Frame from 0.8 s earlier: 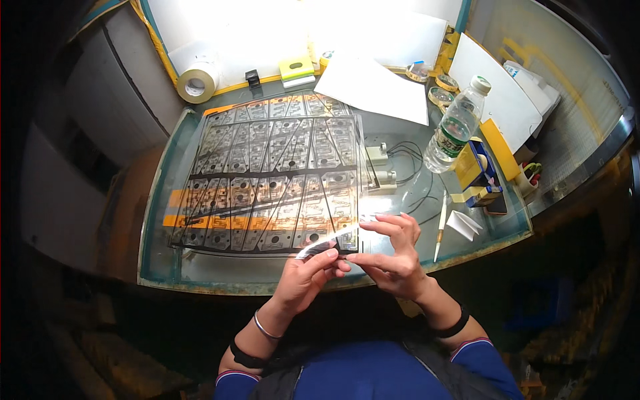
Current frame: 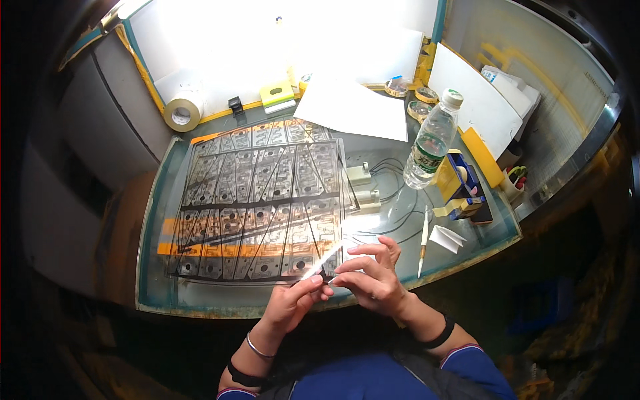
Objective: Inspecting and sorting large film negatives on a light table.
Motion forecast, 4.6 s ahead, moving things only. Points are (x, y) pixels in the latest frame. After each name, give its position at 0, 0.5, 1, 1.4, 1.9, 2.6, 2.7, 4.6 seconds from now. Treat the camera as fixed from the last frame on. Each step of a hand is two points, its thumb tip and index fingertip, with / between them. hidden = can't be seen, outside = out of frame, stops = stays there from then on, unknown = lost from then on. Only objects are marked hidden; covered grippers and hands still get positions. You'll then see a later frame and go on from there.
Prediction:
large transparent film negative with black patterns: (260, 205) (269, 196) (277, 193) (279, 191) (281, 193) (263, 202) (263, 203) (253, 205)
left hand: (315, 279)/(323, 273) (306, 281)/(313, 272) (298, 299)/(307, 290) (299, 302)/(310, 288) (311, 275)/(321, 267) (314, 270)/(323, 262) (314, 270)/(323, 262) (317, 267)/(331, 259)
right hand: (346, 283)/(341, 281) (357, 291)/(338, 282) (357, 293)/(345, 282) (358, 295)/(348, 282) (348, 292)/(344, 279) (472, 190)/(475, 190) (470, 191)/(474, 191) (348, 278)/(351, 273)

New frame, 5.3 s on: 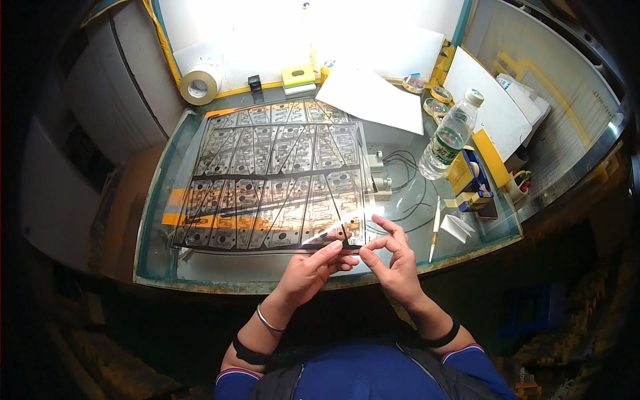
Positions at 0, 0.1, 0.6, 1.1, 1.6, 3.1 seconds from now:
left hand: (333, 244)/(346, 237) (334, 244)/(347, 237) (336, 244)/(347, 238) (337, 247)/(346, 242) (335, 246)/(345, 240) (196, 223)/(183, 217)
right hand: (361, 255)/(364, 251) (361, 255)/(365, 251) (368, 244)/(387, 221) (358, 244)/(354, 260) (369, 235)/(352, 264) (373, 238)/(367, 235)

